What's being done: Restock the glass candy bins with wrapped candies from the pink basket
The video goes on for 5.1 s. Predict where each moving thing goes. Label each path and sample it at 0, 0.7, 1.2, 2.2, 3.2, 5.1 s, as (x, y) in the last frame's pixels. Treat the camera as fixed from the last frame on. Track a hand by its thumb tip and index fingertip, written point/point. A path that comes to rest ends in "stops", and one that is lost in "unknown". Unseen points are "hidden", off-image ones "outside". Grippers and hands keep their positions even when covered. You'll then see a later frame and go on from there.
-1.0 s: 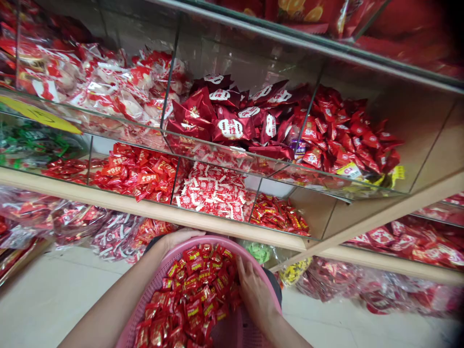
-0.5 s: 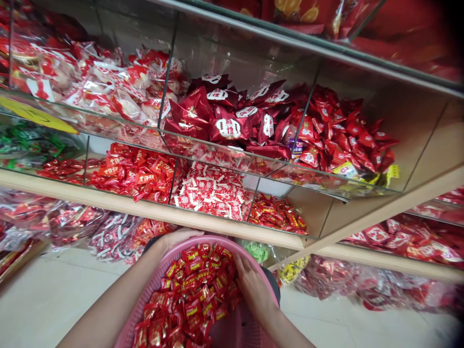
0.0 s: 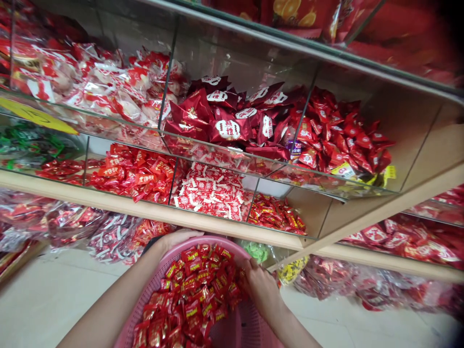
right hand: (252, 273)/(245, 266) (245, 293)/(238, 287) (247, 281)/(235, 272) (247, 273)/(236, 261) (244, 267)/(243, 267) (276, 216)/(280, 218)

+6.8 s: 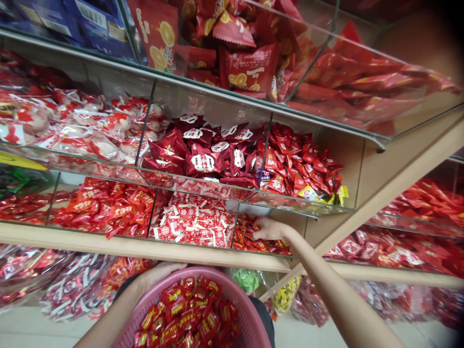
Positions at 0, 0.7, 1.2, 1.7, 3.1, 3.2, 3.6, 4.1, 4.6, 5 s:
pink plastic basket of candies: (194, 319) (193, 320) (188, 342) (187, 346) (186, 343) (186, 343) (187, 343) (190, 336) (191, 326) (192, 325)
handful of red wrapped candies: (257, 229) (263, 237) (265, 236) (231, 295) (224, 294) (224, 294) (224, 294) hidden hidden hidden
right hand: (254, 238)/(259, 237) (264, 249)/(261, 243) (260, 243)/(263, 242) (231, 307)/(231, 298) (228, 301)/(226, 286) (227, 301)/(226, 284) (225, 295)/(229, 285) (245, 255)/(245, 249) (253, 226)/(252, 225) (264, 226)/(262, 221)

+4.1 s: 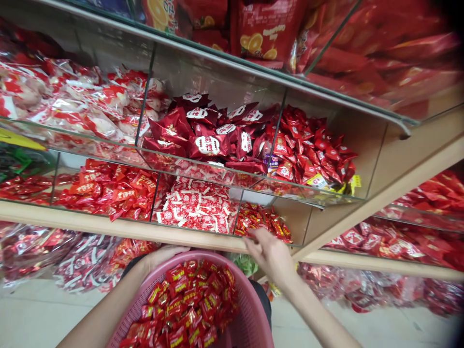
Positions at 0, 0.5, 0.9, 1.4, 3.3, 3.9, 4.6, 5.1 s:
pink plastic basket of candies: (192, 310) (193, 302) (194, 301) (194, 299) (195, 298) (192, 309) (188, 323) (184, 323)
handful of red wrapped candies: hidden hidden hidden hidden (257, 218) (256, 216) (219, 288) (201, 282)
right hand: (247, 241)/(247, 235) (255, 214)/(254, 213) (266, 215)/(264, 210) (268, 220)/(263, 213) (253, 224)/(254, 217) (253, 222)/(255, 215) (219, 304)/(218, 290) (207, 308)/(197, 295)

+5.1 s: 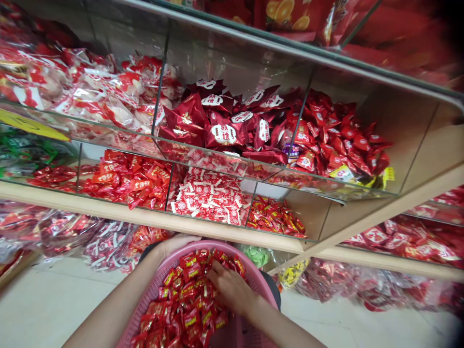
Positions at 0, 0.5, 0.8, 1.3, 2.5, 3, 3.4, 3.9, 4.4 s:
pink plastic basket of candies: (198, 305) (200, 303) (200, 302) (202, 299) (207, 287) (206, 286) (207, 286) (207, 285) (206, 295)
handful of red wrapped candies: hidden hidden hidden hidden hidden (257, 217) (271, 206) (269, 210) (270, 222)
right hand: (218, 293)/(209, 281) (214, 285)/(208, 270) (213, 283)/(208, 266) (201, 282)/(204, 257) (257, 218)/(254, 217) (253, 224)/(253, 219) (267, 208)/(265, 205) (264, 213)/(264, 205) (267, 228)/(264, 213)

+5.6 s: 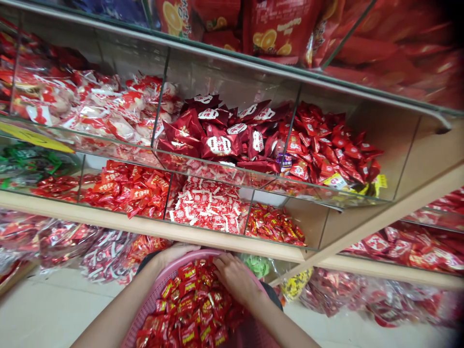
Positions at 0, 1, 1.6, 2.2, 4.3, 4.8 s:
pink plastic basket of candies: (201, 309) (201, 308) (205, 303) (208, 289) stops
right hand: (218, 269)/(214, 267) (217, 276)/(215, 267) (265, 225)/(259, 219) (244, 205)/(239, 210) (270, 228)/(267, 225) (275, 231)/(270, 224)

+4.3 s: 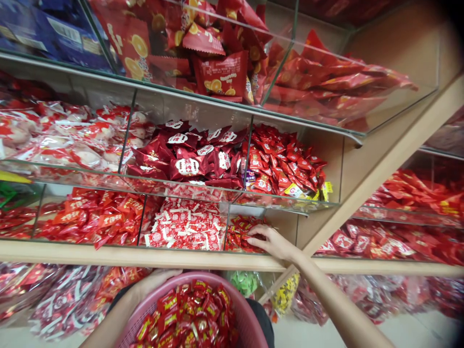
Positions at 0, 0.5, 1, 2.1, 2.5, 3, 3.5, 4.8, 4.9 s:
pink plastic basket of candies: (192, 322) (192, 320) (192, 320) (188, 335) outside outside outside outside outside
handful of red wrapped candies: hidden (257, 236) (255, 238) (254, 231) (252, 233) (243, 280) (181, 310) (149, 329) (144, 328)
right hand: (249, 241)/(247, 239) (254, 243)/(250, 237) (252, 250)/(252, 242) (249, 238)/(248, 233) (246, 238)/(246, 232) (243, 287)/(242, 286) (181, 316)/(181, 305) outside/(148, 336) outside/(146, 332)

